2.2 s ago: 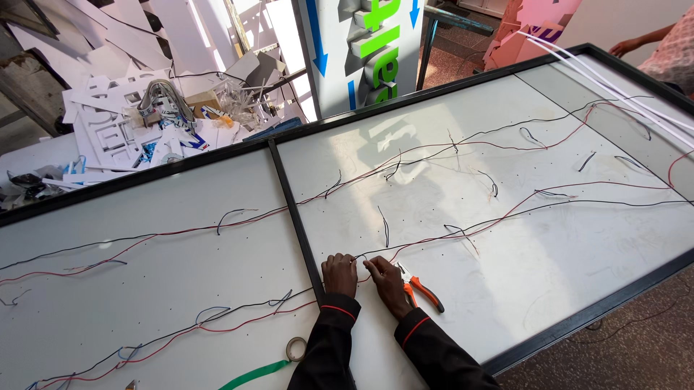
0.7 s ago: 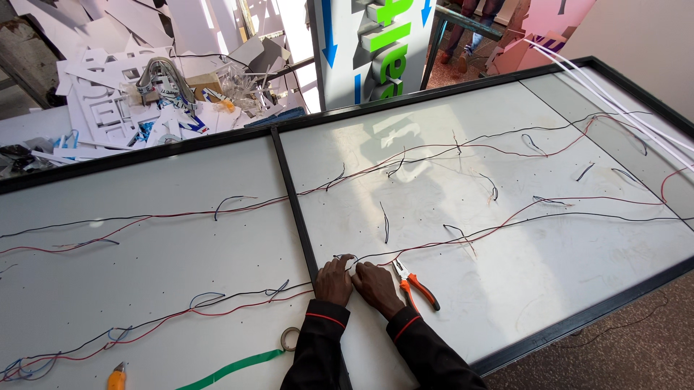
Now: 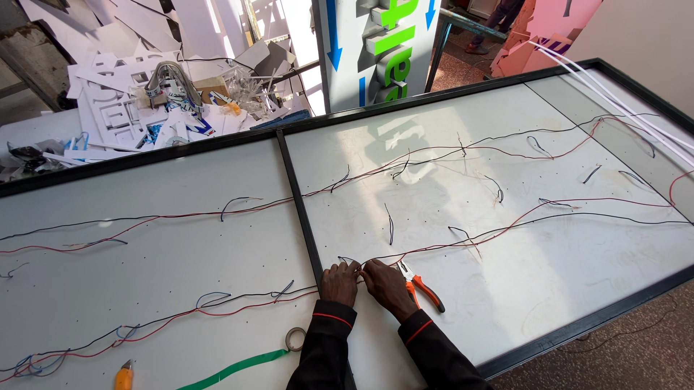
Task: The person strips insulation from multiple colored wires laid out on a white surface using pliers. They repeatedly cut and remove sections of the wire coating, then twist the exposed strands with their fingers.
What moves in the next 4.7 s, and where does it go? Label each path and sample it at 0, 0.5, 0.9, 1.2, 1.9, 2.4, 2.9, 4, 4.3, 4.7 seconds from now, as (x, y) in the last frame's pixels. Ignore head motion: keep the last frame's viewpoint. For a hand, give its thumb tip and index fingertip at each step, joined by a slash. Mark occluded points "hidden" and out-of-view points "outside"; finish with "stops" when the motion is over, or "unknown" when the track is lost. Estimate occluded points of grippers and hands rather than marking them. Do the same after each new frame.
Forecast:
long black wire: (376, 259) (364, 267) stops
right hand: (357, 274)/(365, 279) (351, 265)/(354, 267) (348, 266)/(351, 267) (348, 262)/(353, 265) (362, 275)/(360, 269) (355, 264)/(358, 268) (351, 263)/(352, 266) (350, 259)/(355, 265) (365, 262)/(367, 262) (358, 277)/(359, 279)

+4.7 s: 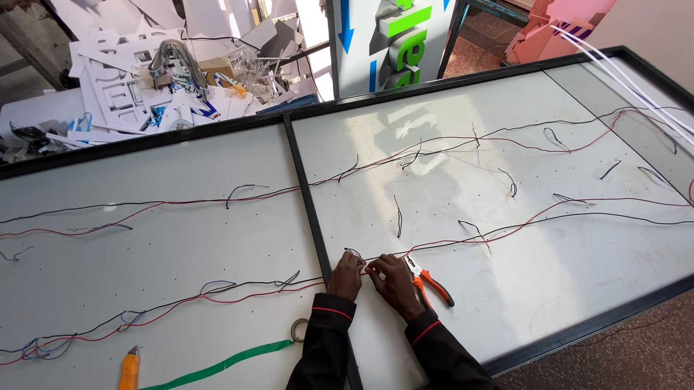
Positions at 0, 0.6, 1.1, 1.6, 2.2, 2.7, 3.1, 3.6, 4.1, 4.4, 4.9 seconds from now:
right hand: (364, 271)/(366, 273) (355, 253)/(359, 255) (364, 266)/(367, 262) (361, 266)/(362, 268) (356, 253)/(355, 257) (366, 267)/(367, 259) (361, 258)/(364, 262) (368, 250)/(371, 257) (364, 265)/(360, 265) stops

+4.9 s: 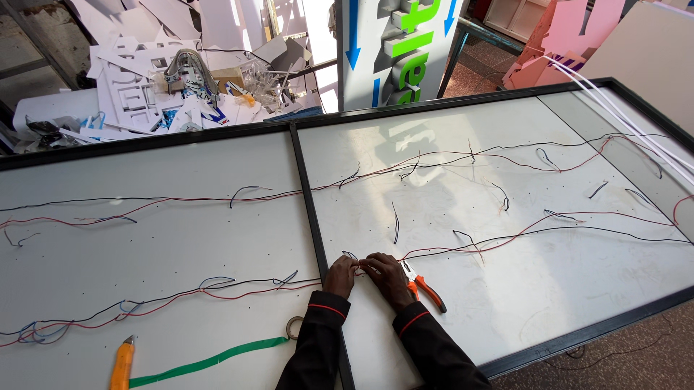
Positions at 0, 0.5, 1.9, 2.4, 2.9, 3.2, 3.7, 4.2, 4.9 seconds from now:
orange-handled pliers: (419, 285) (419, 285) (419, 285) (419, 285) (419, 285) (419, 285) (419, 285) (424, 289) (429, 297)
long red wire: (361, 273) (361, 275) (362, 273) (361, 274) (360, 274) (362, 274) (367, 272) (390, 262) (399, 250)
long black wire: (364, 264) (364, 266) (365, 265) (364, 265) (364, 265) (366, 265) (368, 262) (401, 258) (412, 241)
left hand: (365, 262)/(367, 262) (362, 264)/(362, 265) (365, 260)/(367, 262) (364, 260)/(366, 262) (363, 263)/(364, 266) (364, 263)/(363, 266) (365, 263)/(362, 256) (391, 262)/(385, 257) (388, 255)/(389, 253)
right hand: (357, 266)/(356, 263) (353, 261)/(355, 264) (356, 255)/(360, 274) (355, 265)/(356, 260) (351, 256)/(356, 262) (359, 264)/(357, 261) (367, 259)/(370, 251) (421, 301)/(429, 304) (476, 238)/(481, 244)

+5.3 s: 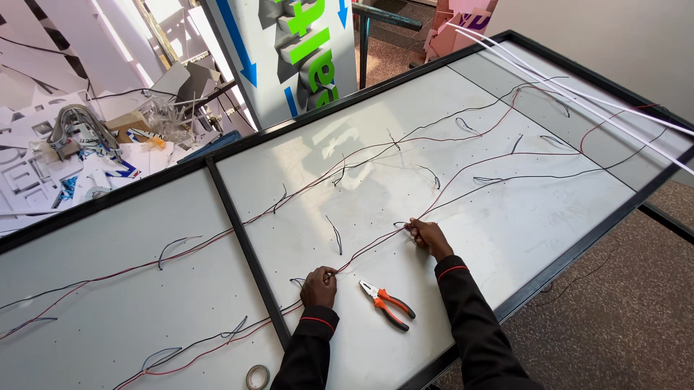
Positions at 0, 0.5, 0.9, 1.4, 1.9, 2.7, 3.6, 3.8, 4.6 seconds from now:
long black wire: (361, 249) (362, 242) (366, 240) (369, 239) (360, 254) (346, 260) (356, 254) stops
left hand: (333, 276)/(338, 274) (327, 273)/(334, 269) (330, 272)/(339, 269) (332, 272)/(341, 269) (335, 273)/(340, 269) (343, 268)/(340, 274) (338, 275)/(345, 272) (337, 276)/(343, 271) (344, 271)/(354, 280)
right hand: (406, 217)/(404, 227) (414, 203)/(410, 221) (415, 219)/(414, 224) (441, 203)/(437, 209) (466, 205)/(485, 204) (355, 267)/(361, 270) (368, 253)/(367, 256) (372, 248)/(363, 253) (384, 311)/(395, 307)

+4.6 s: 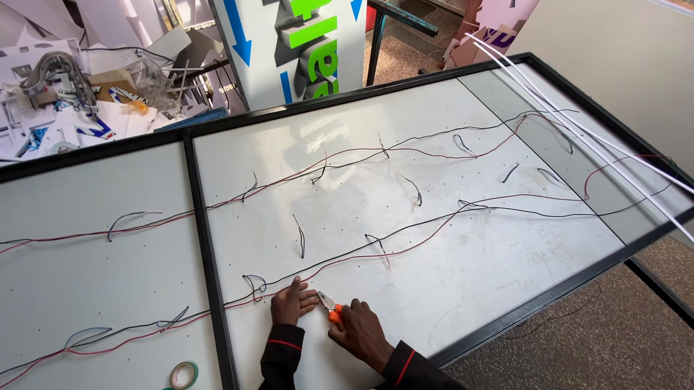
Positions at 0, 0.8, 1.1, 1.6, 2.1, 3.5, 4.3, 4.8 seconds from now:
orange-handled pliers: (335, 312) (338, 258) (331, 250) (333, 258) (350, 286) (315, 268) (322, 266) (341, 289)
long red wire: (309, 277) (307, 266) (307, 265) (310, 255) (313, 256) (309, 259) (312, 272) (305, 272)
left hand: (300, 279)/(311, 290) (290, 272)/(297, 271) (294, 269)/(306, 268) (294, 262)/(299, 253) (284, 261)/(299, 256) (255, 279)/(281, 260) (267, 270)/(283, 279) (287, 272)/(305, 285)
right hand: (334, 330)/(346, 328) (336, 290)/(326, 260) (328, 270)/(318, 248) (337, 288)/(322, 266) (345, 285)/(344, 294) (319, 281)/(325, 270) (316, 284)/(333, 273) (339, 310)/(349, 311)

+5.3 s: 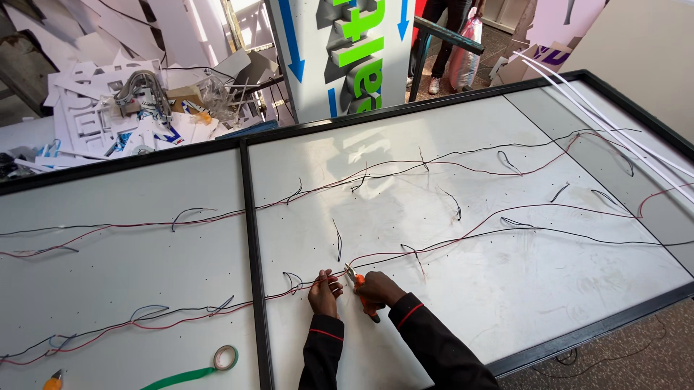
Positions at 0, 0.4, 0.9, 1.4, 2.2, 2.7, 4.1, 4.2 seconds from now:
orange-handled pliers: (360, 284) (352, 279) (354, 265) (353, 262) (399, 257) (408, 263) stops
long red wire: (338, 274) (335, 273) (346, 260) (345, 259) (344, 258) (344, 253) (353, 270) (353, 272)
long black wire: (342, 271) (342, 271) (342, 271) (342, 271) (353, 247) (341, 252) stops
left hand: (319, 267)/(331, 268) (316, 264)/(329, 263) (299, 271)/(319, 269) (308, 269)/(318, 279) (348, 257)/(340, 238) (345, 248)/(344, 239) (351, 268)/(347, 256) (352, 269)/(347, 254)
right hand: (354, 295)/(367, 298) (342, 291)/(357, 288) (357, 272)/(362, 266) (353, 267)/(362, 265) (385, 266)/(404, 261) (336, 251)/(335, 245) (356, 269)/(354, 266) (356, 265)/(352, 262)

